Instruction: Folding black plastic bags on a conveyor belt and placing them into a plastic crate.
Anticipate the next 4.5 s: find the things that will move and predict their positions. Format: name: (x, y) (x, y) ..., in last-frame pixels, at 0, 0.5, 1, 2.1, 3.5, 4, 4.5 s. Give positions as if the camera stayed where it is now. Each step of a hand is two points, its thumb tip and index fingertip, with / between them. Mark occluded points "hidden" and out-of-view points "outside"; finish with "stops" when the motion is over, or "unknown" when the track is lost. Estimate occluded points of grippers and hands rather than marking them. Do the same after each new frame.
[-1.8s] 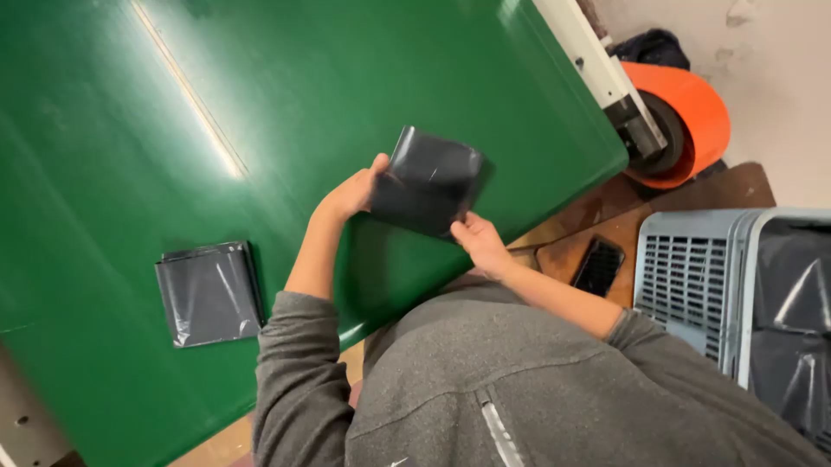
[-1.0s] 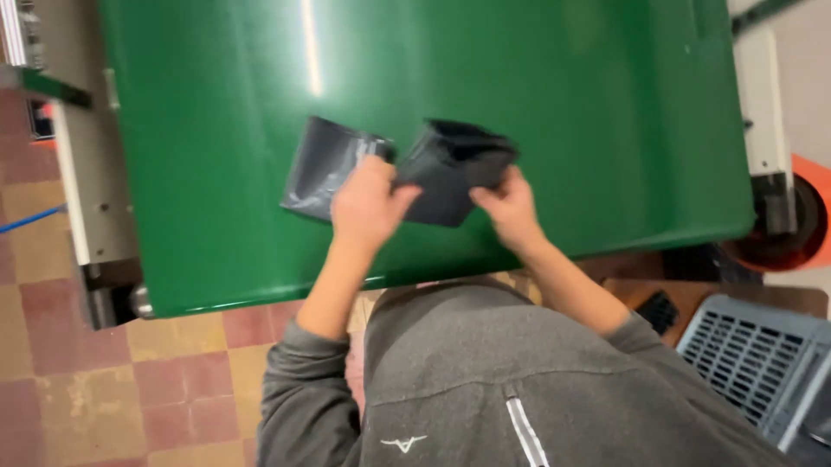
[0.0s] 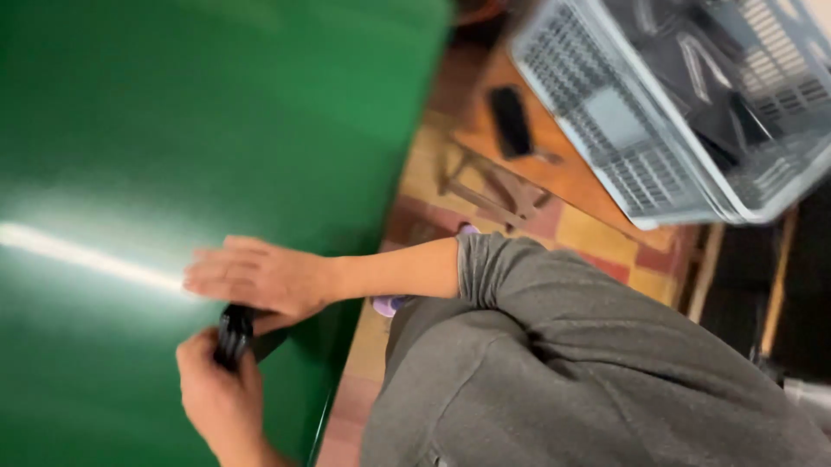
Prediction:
black plastic bag: (239, 336) (568, 156) (669, 165) (828, 103) hidden hidden hidden
black plastic bag: (231, 336) (568, 147) (664, 168) hidden hidden hidden hidden
black plastic bag: hidden hidden hidden hidden (154, 409) (154, 404) (160, 354)
left hand: (246, 344)/(220, 331) (606, 136)/(622, 102) (740, 99)/(776, 71) (711, 173)/(719, 174) outside outside (37, 426)/(36, 429)
right hand: (246, 336)/(191, 286) (614, 162)/(617, 154) (709, 153)/(708, 152) outside/(829, 90) (325, 400)/(268, 405) (269, 377)/(258, 380) (59, 304)/(40, 299)

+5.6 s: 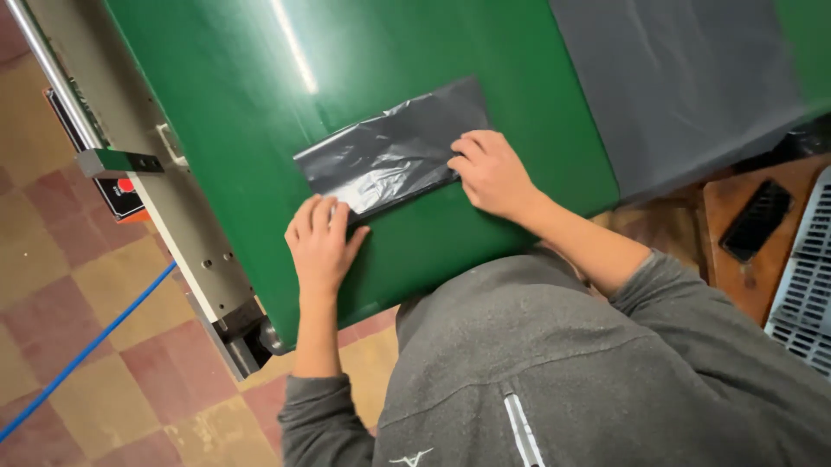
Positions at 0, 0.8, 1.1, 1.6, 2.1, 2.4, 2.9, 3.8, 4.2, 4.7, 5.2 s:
black plastic bag: (393, 150) (441, 140) (457, 132) (466, 138) stops
black plastic bag: (675, 84) (675, 84) (675, 84) (676, 20) (667, 36) (618, 39) (618, 46) (683, 66) (667, 82) (688, 85) (493, 123)
left hand: (362, 222)/(337, 202) (414, 134)/(393, 146) (470, 130)/(438, 104) (683, 185)/(710, 171) (627, 33)/(623, 30) outside (640, 2)/(618, 2) (602, 155)/(595, 153) (627, 45)/(620, 91) (657, 67)/(650, 56) (456, 125)/(434, 121)
right hand: (463, 176)/(454, 166) (479, 154)/(466, 155) (570, 240)/(554, 249) (677, 199)/(666, 186) (804, 14)/(805, 7) outside outside (671, 149)/(659, 120) (671, 136)/(665, 137) (694, 115)/(685, 112) (525, 135)/(523, 108)

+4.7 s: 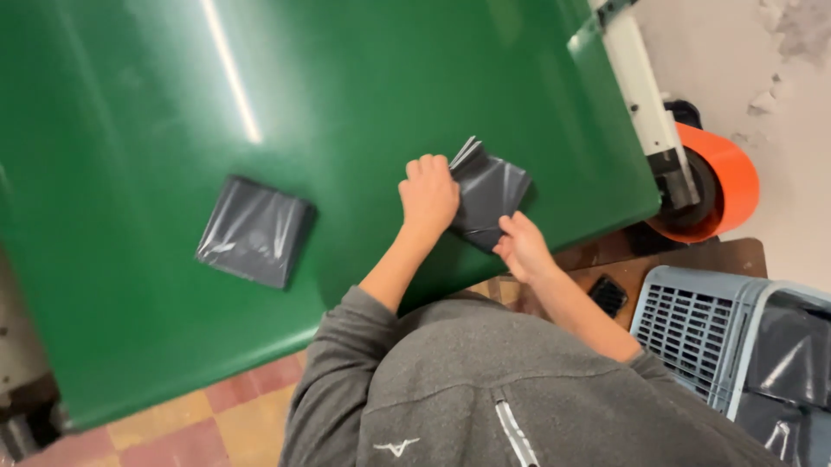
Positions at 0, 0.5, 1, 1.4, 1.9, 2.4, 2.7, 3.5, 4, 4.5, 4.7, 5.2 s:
black plastic bag: (255, 232) (255, 232) (266, 241) (323, 264) (701, 465) (650, 465) hidden hidden hidden hidden hidden hidden
black plastic bag: (488, 195) (248, 234) (243, 239) (317, 283) outside outside (641, 462) outside outside hidden hidden hidden
black plastic bag: hidden hidden hidden hidden hidden hidden hidden hidden hidden (161, 292) (161, 292) (124, 343)
left hand: (451, 179)/(442, 170) (226, 224)/(208, 217) (246, 214)/(218, 204) (307, 265)/(305, 250) (653, 447)/(689, 439) (645, 408)/(663, 403) (628, 392)/(644, 385) (625, 399)/(642, 392) (553, 379)/(558, 368) (335, 366)/(314, 332) (260, 380)/(210, 348) (187, 385)/(174, 368)
right hand: (506, 218)/(501, 214) (325, 229)/(325, 204) (293, 239)/(306, 209) (326, 268)/(333, 212) outside outside outside outside/(686, 460) (645, 457)/(658, 440) (617, 411)/(624, 405) (365, 396)/(347, 366) (295, 355)/(265, 339)

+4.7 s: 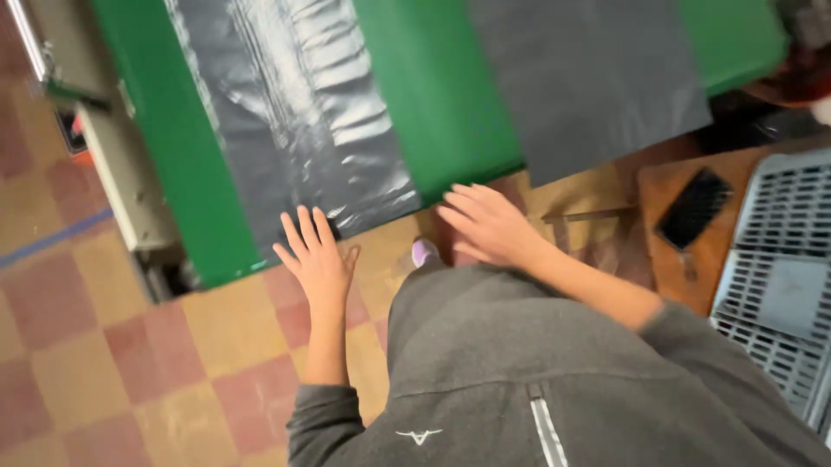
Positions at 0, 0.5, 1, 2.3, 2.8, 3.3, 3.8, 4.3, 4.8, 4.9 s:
black plastic bag: (299, 110) (262, 161) (233, 88) (273, 47) (265, 93) (326, 112) (358, 100) stops
black plastic bag: (591, 71) (591, 71) (591, 71) (591, 71) (591, 71) (591, 71) (591, 71) outside outside outside
left hand: (358, 250)/(318, 210) (297, 250)/(288, 228) (279, 277)/(273, 260) (250, 55)/(259, 55) (232, 143)/(215, 130) (322, 166)/(322, 167) (332, 90)/(315, 100) (526, 161)/(563, 132) (507, 10)/(503, 20) outside
right hand: (463, 248)/(449, 209) (392, 222)/(368, 199) (410, 219)/(394, 217) (302, 6)/outside (355, 115)/(344, 104) (339, 179)/(318, 165) (403, 142)/(405, 146) (574, 184)/(575, 153) (686, 14)/outside outside

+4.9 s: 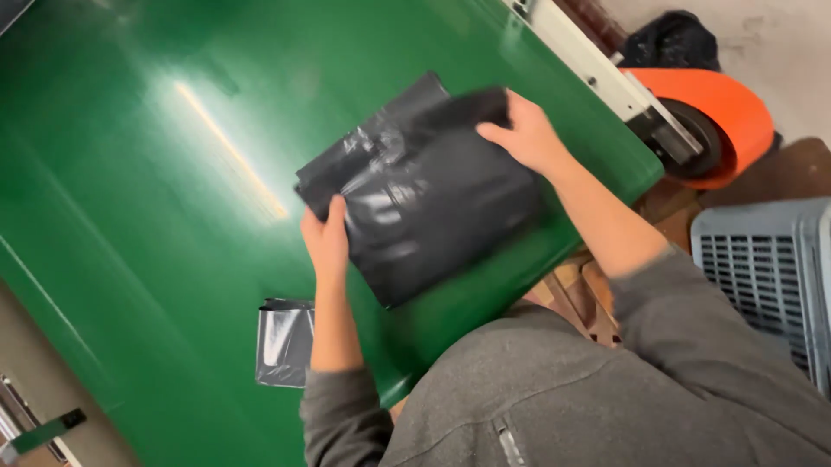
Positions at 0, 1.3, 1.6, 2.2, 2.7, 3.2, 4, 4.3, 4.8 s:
black plastic bag: (286, 342) (286, 342) (286, 342) (286, 342) (286, 342) (286, 342) (303, 346) (317, 368) (577, 386)
black plastic bag: (418, 192) (428, 226) (434, 220) (471, 209) (485, 215) (310, 342) (315, 329) (326, 363) (574, 391)
left hand: (341, 200)/(339, 195) (332, 261)/(338, 248) (412, 291)/(402, 278) (418, 202)/(433, 222) (424, 255)/(414, 250) (233, 389)/(230, 385) (281, 331)/(257, 326) (308, 357)/(296, 342) (601, 441)/(601, 431)
right hand: (483, 134)/(483, 103) (503, 228)/(491, 222) (479, 253)/(466, 234) (507, 229)/(497, 226) (496, 232)/(494, 218) (330, 346)/(327, 322) (320, 341)/(316, 301) (322, 377)/(313, 320) (622, 397)/(634, 371)

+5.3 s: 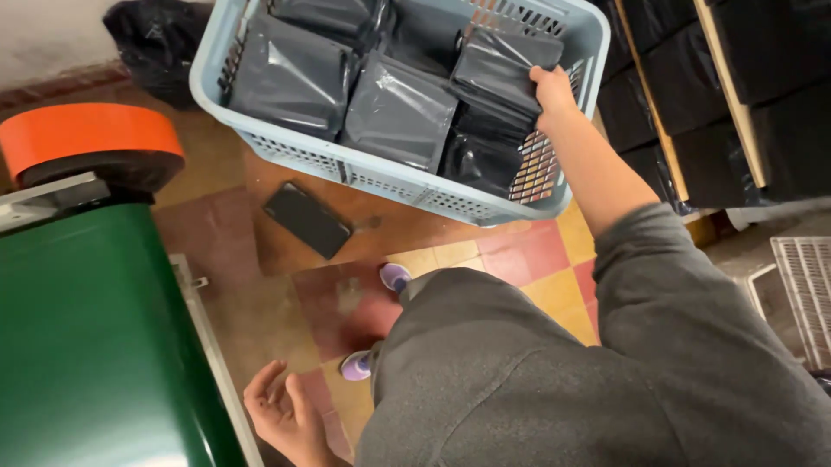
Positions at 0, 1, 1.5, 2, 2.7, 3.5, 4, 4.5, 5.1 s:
black plastic bag: (506, 71) (492, 85) (504, 82) hidden hidden hidden hidden hidden hidden
black plastic bag: hidden (58, 433) (58, 433) (58, 433) (43, 438) (109, 431) (117, 434) outside (126, 433)
left hand: (292, 378)/(268, 370) (303, 350)/(288, 344) (288, 407)/(242, 416) (237, 464)/(198, 463) outside outside outside outside outside
right hand: (534, 65)/(533, 56) (520, 81)/(538, 40) (483, 107)/(474, 65) (377, 241)/(369, 251) (226, 352)/(189, 327) outside outside (90, 429)/(69, 445) outside

